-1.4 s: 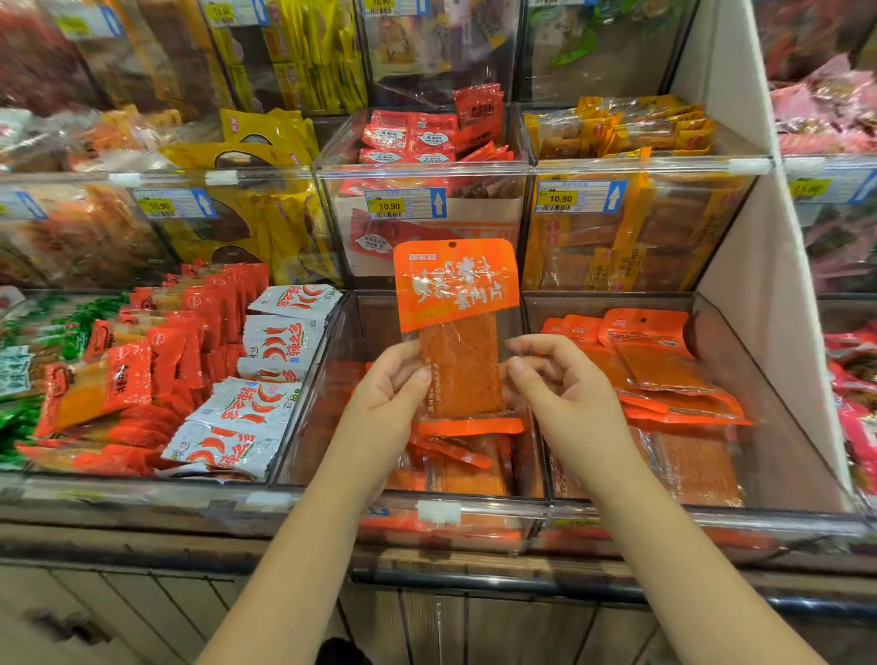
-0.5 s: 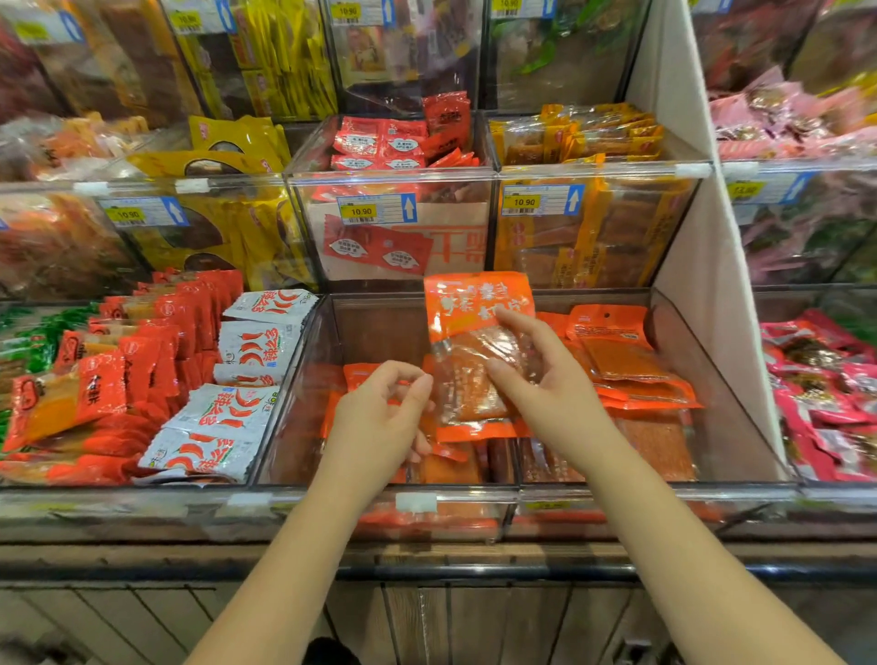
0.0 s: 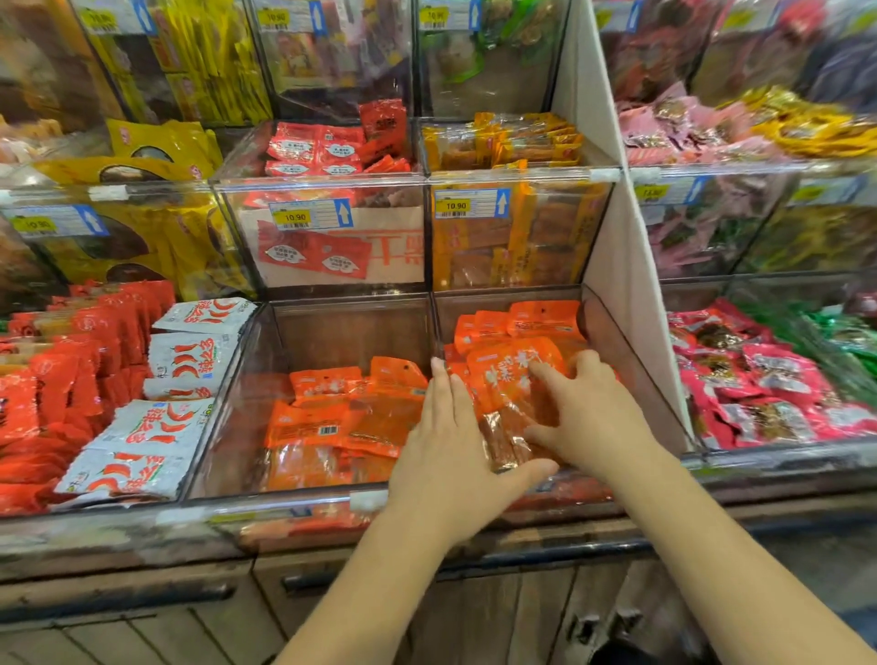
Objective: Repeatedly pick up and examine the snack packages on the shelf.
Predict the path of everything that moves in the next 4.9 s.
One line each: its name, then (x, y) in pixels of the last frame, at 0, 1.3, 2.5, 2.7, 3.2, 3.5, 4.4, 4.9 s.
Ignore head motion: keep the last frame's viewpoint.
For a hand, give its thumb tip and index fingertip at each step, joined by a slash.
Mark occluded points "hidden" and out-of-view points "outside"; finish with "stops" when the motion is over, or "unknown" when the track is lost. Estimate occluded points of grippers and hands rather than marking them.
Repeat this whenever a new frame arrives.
orange snack packet: (518, 398) (498, 400) stops
orange snack packet: (389, 407) (387, 392) (359, 357) (353, 352) (362, 342) (361, 342) stops
left hand: (549, 460)/(450, 363) (397, 415)/(369, 405) (333, 362)/(347, 360) (322, 354)/(342, 357) (318, 358)/(346, 356) (325, 363)/(331, 349) (305, 355)/(332, 342) (310, 358)/(337, 349)
right hand: (523, 429)/(529, 359) (394, 381)/(411, 341) (402, 345)/(398, 346) (397, 351)/(393, 353) (414, 340)/(404, 354) (401, 350)/(399, 344) (410, 352)/(402, 352) (412, 351)/(403, 354)

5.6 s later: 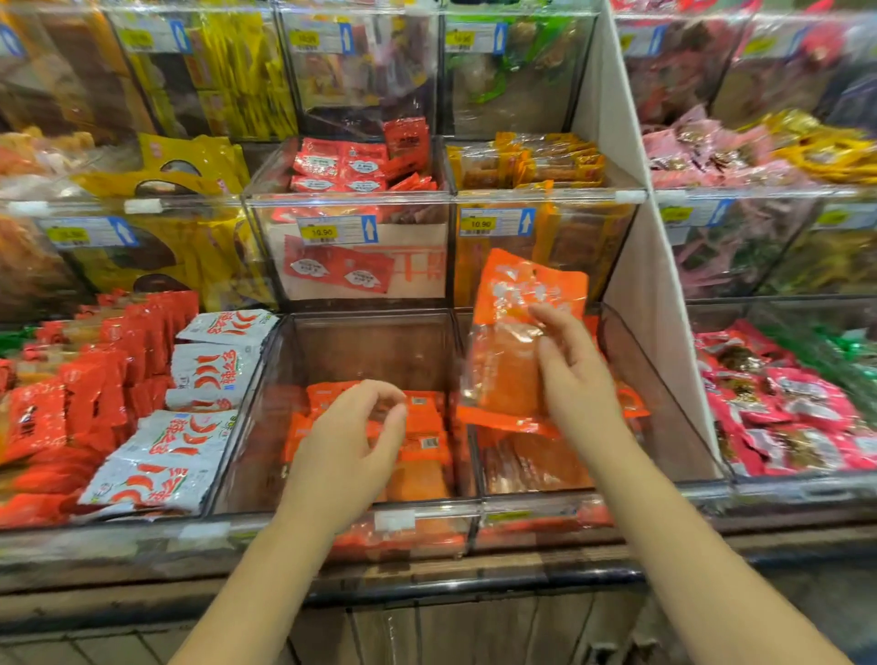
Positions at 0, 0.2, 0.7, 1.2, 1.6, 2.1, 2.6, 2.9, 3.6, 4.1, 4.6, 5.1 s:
orange snack packet: (518, 343) (591, 390) (610, 406) (609, 415) stops
orange snack packet: (417, 452) (417, 452) (417, 452) (417, 452) (394, 449) (402, 448) (380, 377) (398, 360) (388, 354) (403, 343) (387, 357) (384, 368)
left hand: (405, 405)/(408, 398) (550, 454)/(483, 380) (591, 466)/(504, 393) (496, 449)/(499, 413) (405, 474)/(373, 427) (402, 456)/(387, 423) (366, 371)/(372, 353) (363, 378)/(386, 386) (344, 374)/(372, 371) (368, 389)/(359, 354) (363, 378)/(381, 368) (351, 388)/(371, 378)
right hand: (540, 345)/(526, 312) (588, 369)/(584, 369) (582, 443)/(604, 373) (576, 418)/(594, 383) (417, 377)/(436, 342) (429, 385)/(433, 354) (410, 380)/(408, 372) (427, 369)/(427, 375) (433, 368)/(421, 373) (438, 361)/(423, 360) (420, 379)/(427, 337) (429, 375)/(421, 371)

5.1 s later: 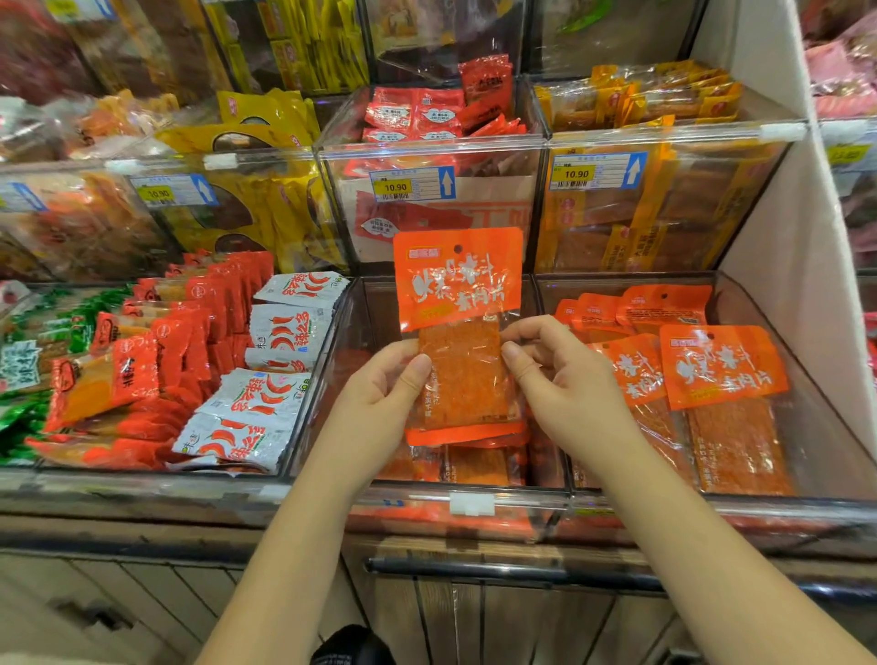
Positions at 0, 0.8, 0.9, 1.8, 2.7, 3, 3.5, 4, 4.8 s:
orange snack packet: (463, 337) (461, 335) (459, 334) (623, 319) (603, 337) stops
orange snack packet: (385, 429) (385, 429) (385, 429) (385, 429) (385, 429) (395, 422) (399, 422) (423, 344) (456, 349)
left hand: (423, 357)/(444, 348) (417, 357)/(446, 352) (421, 358)/(447, 347) (665, 455)/(572, 355) (463, 399)/(451, 371) (428, 450)/(379, 413) (415, 446)/(388, 423) (448, 371)/(436, 326) (427, 364)/(424, 349)
right hand: (509, 347)/(501, 343) (515, 342)/(502, 349) (507, 344)/(495, 348) (606, 325)/(623, 294) (521, 340)/(531, 320) (470, 374)/(510, 323) (484, 382)/(502, 346) (476, 340)/(463, 329) (494, 347)/(485, 338)

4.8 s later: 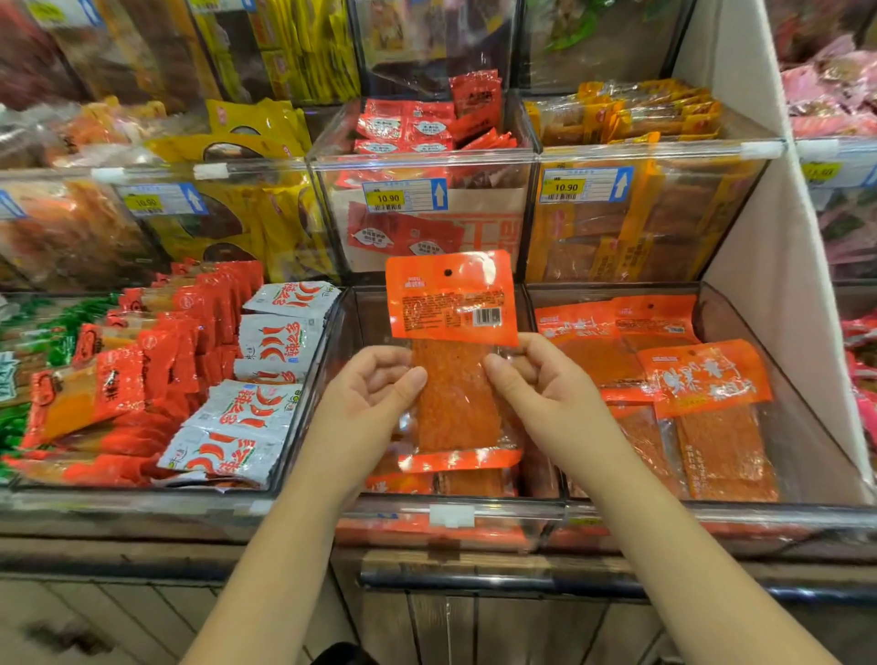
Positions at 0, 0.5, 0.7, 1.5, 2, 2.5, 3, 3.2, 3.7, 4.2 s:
orange snack packet: (455, 362) (450, 357) (451, 356) (449, 345) (455, 343) (454, 342) (463, 351) (529, 329) (675, 335) (681, 346)
left hand: (423, 375)/(419, 361) (406, 355)/(417, 345) (402, 356)/(415, 342) (423, 367)/(441, 351) (406, 354)/(426, 351) (400, 361)/(426, 359) (422, 371)/(432, 365) (435, 381)/(445, 379) (677, 472)/(573, 365) (667, 470)/(607, 407)
right hand: (490, 358)/(480, 349) (496, 353)/(481, 348) (500, 349)/(484, 347) (499, 351)/(497, 317) (508, 357)/(503, 343) (509, 356)/(503, 343) (477, 374)/(505, 293) (555, 334)/(552, 284) (640, 344)/(669, 328) (662, 342)/(671, 341)

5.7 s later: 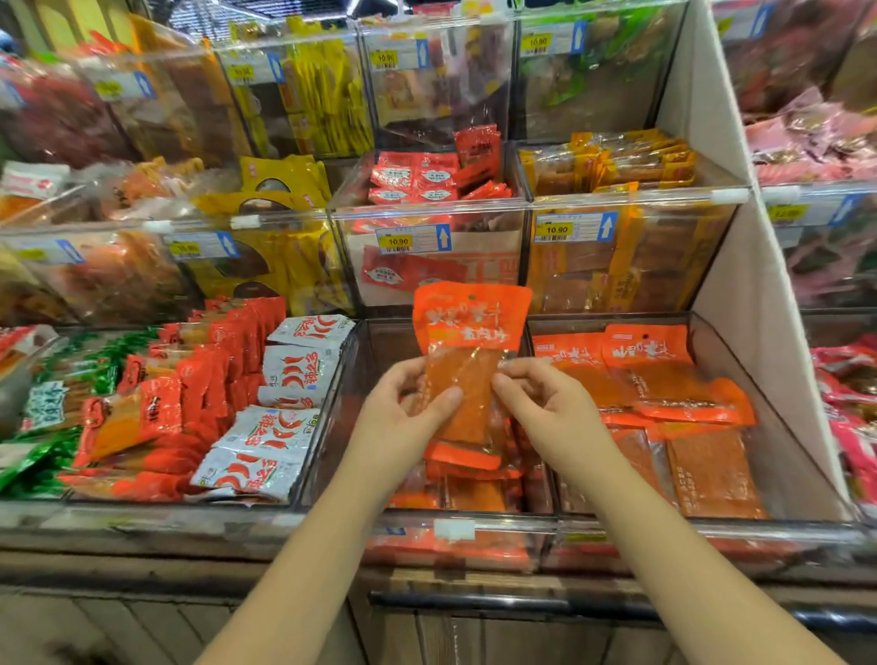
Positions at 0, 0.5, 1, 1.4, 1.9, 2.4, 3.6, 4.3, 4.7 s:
orange snack packet: (466, 374) (469, 377) (468, 383) (467, 375) (484, 366) (453, 371) (464, 387) (605, 364) (609, 374)
left hand: (455, 392)/(440, 364) (436, 387)/(449, 386) (426, 382)/(450, 384) (422, 380)/(448, 378) (441, 397)/(430, 358) (434, 389)/(446, 369) (445, 398)/(438, 381) (646, 497)/(554, 391) (658, 500)/(581, 415)
right hand: (495, 373)/(490, 368) (514, 375)/(503, 377) (514, 377)/(503, 383) (514, 372)/(502, 381) (521, 369)/(504, 372) (496, 389)/(498, 358) (480, 402)/(488, 337) (586, 368)/(604, 356) (598, 369)/(599, 364)

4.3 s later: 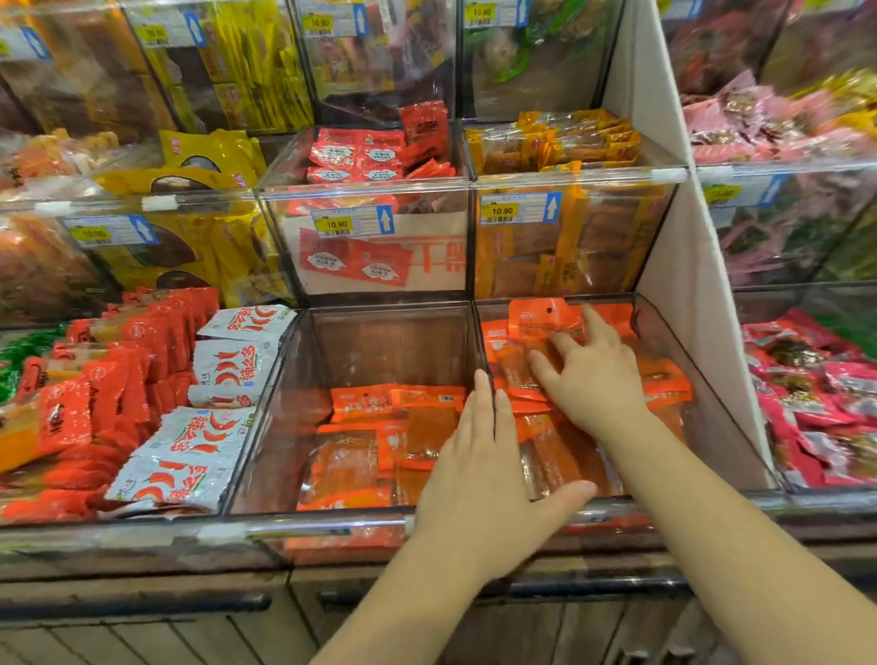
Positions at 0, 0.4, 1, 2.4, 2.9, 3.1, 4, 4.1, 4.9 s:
orange snack packet: (428, 426) (428, 426) (420, 427) (417, 382) (413, 381) (422, 373) (410, 366) (401, 374) (410, 362)
left hand: (587, 480)/(499, 377) (598, 482)/(527, 401) (416, 420)/(396, 432) (382, 384)/(395, 371) (371, 381)/(392, 367) (374, 388)/(391, 371) (422, 405)/(414, 366) (402, 398)/(405, 364) (368, 381)/(388, 364)
right hand: (535, 353)/(552, 340) (546, 353)/(548, 348) (441, 392)/(462, 347) (467, 360)/(455, 363) (455, 370)/(448, 390) (465, 363)/(456, 386) (450, 375)/(428, 370) (452, 371)/(435, 360) (463, 370)/(454, 362)

